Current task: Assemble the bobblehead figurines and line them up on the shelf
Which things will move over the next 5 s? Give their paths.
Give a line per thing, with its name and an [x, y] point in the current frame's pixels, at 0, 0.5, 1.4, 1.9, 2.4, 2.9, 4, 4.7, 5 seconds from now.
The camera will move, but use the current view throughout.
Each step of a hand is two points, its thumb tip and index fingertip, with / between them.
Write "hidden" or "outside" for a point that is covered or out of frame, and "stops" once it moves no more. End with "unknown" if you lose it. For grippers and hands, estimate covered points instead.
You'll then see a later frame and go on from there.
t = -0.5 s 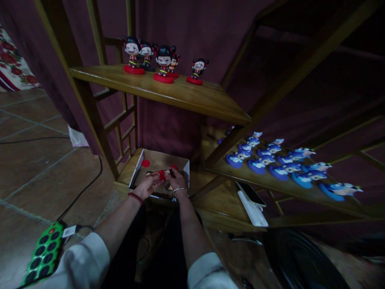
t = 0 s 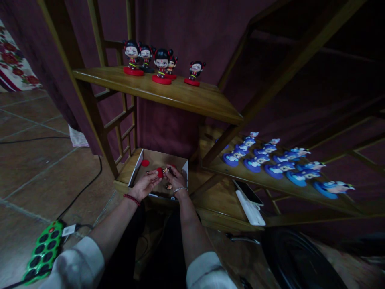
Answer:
small black-haired bobblehead figurine: [167, 171] [164, 171] [164, 171] [164, 172] [162, 176] [159, 178] [164, 182] [149, 166] [146, 169]
round red figurine base: [159, 173] [158, 173] [158, 173] [158, 175] [158, 179] [156, 181] [157, 184] [136, 170] [131, 173]
left hand: [157, 174]/[157, 172] [157, 172]/[157, 171] [157, 170]/[158, 171] [157, 171]/[158, 172] [158, 178]/[157, 176] [158, 182]/[157, 177] [159, 181]/[153, 181] [133, 168]/[139, 165] [126, 169]/[133, 168]
right hand: [166, 171]/[167, 166] [163, 171]/[165, 168] [163, 172]/[165, 167] [162, 173]/[163, 168] [161, 179]/[159, 173] [159, 179]/[156, 176] [161, 184]/[159, 177] [145, 172]/[138, 164] [140, 174]/[131, 166]

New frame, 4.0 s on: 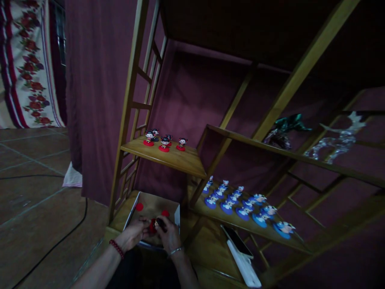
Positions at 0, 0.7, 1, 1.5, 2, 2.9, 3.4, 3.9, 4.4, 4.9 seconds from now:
small black-haired bobblehead figurine: [159, 223] [159, 203] [159, 204] [158, 200] [159, 197] [162, 199] [163, 200] [163, 183] [169, 179] [177, 170]
round red figurine base: [153, 225] [151, 205] [151, 206] [150, 202] [152, 203] [157, 207] [158, 208] [161, 192] [167, 187] [176, 179]
left hand: [155, 222]/[150, 222] [150, 203]/[152, 203] [150, 203]/[151, 204] [149, 200]/[149, 200] [149, 199]/[151, 200] [154, 204]/[158, 199] [155, 204]/[160, 197] [156, 189]/[161, 183] [163, 184]/[168, 178] [172, 174]/[171, 171]
right hand: [157, 225]/[155, 218] [157, 206]/[153, 201] [156, 206]/[152, 202] [155, 201]/[151, 197] [156, 202]/[151, 193] [161, 204]/[157, 193] [162, 203]/[158, 193] [163, 196]/[165, 173] [165, 195]/[171, 173] [172, 184]/[178, 166]

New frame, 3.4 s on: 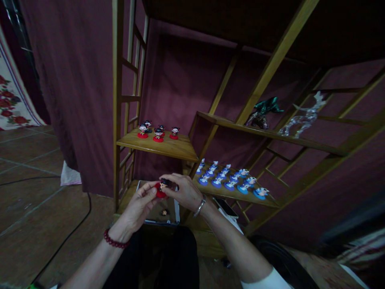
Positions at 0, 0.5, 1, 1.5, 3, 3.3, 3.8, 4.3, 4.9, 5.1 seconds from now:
small black-haired bobblehead figurine: [164, 184] [161, 170] [167, 166] [173, 158] [174, 144] [174, 143] [174, 143] [176, 140] [176, 138] [174, 136]
round red figurine base: [160, 191] [161, 178] [166, 173] [173, 165] [174, 149] [174, 149] [174, 148] [175, 145] [175, 142] [173, 141]
left hand: [157, 188]/[160, 183] [156, 176]/[160, 171] [162, 171]/[166, 166] [169, 162]/[168, 159] [168, 157]/[170, 146] [168, 157]/[172, 146] [167, 157]/[172, 145] [171, 156]/[175, 146] [178, 160]/[173, 144] [180, 162]/[174, 143]
right hand: [163, 187]/[158, 179] [163, 181]/[162, 162] [165, 180]/[168, 161] [169, 170]/[173, 154] [169, 152]/[171, 141] [169, 151]/[172, 143] [170, 150]/[172, 142] [172, 147]/[175, 137] [172, 144]/[175, 133] [171, 143]/[175, 133]

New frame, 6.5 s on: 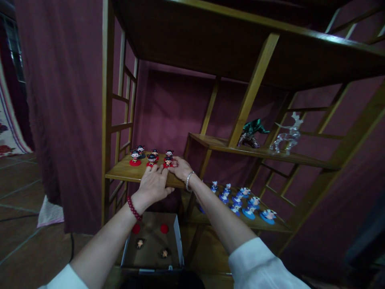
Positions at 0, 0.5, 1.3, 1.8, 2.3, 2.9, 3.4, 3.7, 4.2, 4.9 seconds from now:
left hand: [173, 188]/[169, 171] [170, 186]/[169, 172] [168, 186]/[168, 174] [167, 186]/[168, 172] [167, 187]/[168, 172] [167, 185]/[168, 173] [166, 186]/[169, 172] [166, 187]/[165, 176] [154, 175]/[152, 170] [158, 173]/[156, 168]

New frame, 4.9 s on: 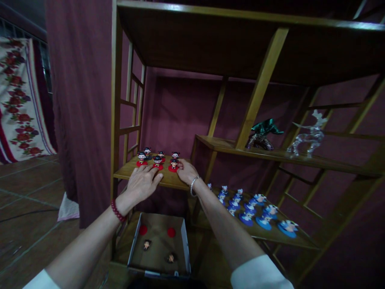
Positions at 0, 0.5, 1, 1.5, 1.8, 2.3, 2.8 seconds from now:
left hand: [162, 174]/[161, 169] [161, 175]/[160, 170] [158, 179]/[159, 175] [158, 180]/[160, 175] [154, 191]/[160, 184] [157, 234]/[166, 229] [147, 270]/[150, 266]
right hand: [177, 171]/[174, 162] [177, 171]/[173, 162] [175, 171]/[173, 162] [176, 171]/[173, 162] [177, 171]/[175, 161] [183, 173]/[180, 161] [174, 214]/[166, 204]

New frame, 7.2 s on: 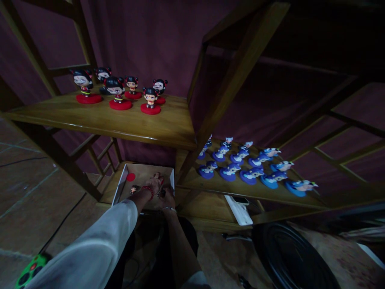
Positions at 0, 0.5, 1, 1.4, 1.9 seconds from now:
small black-haired bobblehead figurine: hidden [163, 192] [160, 191] [158, 190] [154, 193]
round red figurine base: hidden hidden [150, 190] [149, 193] [144, 197]

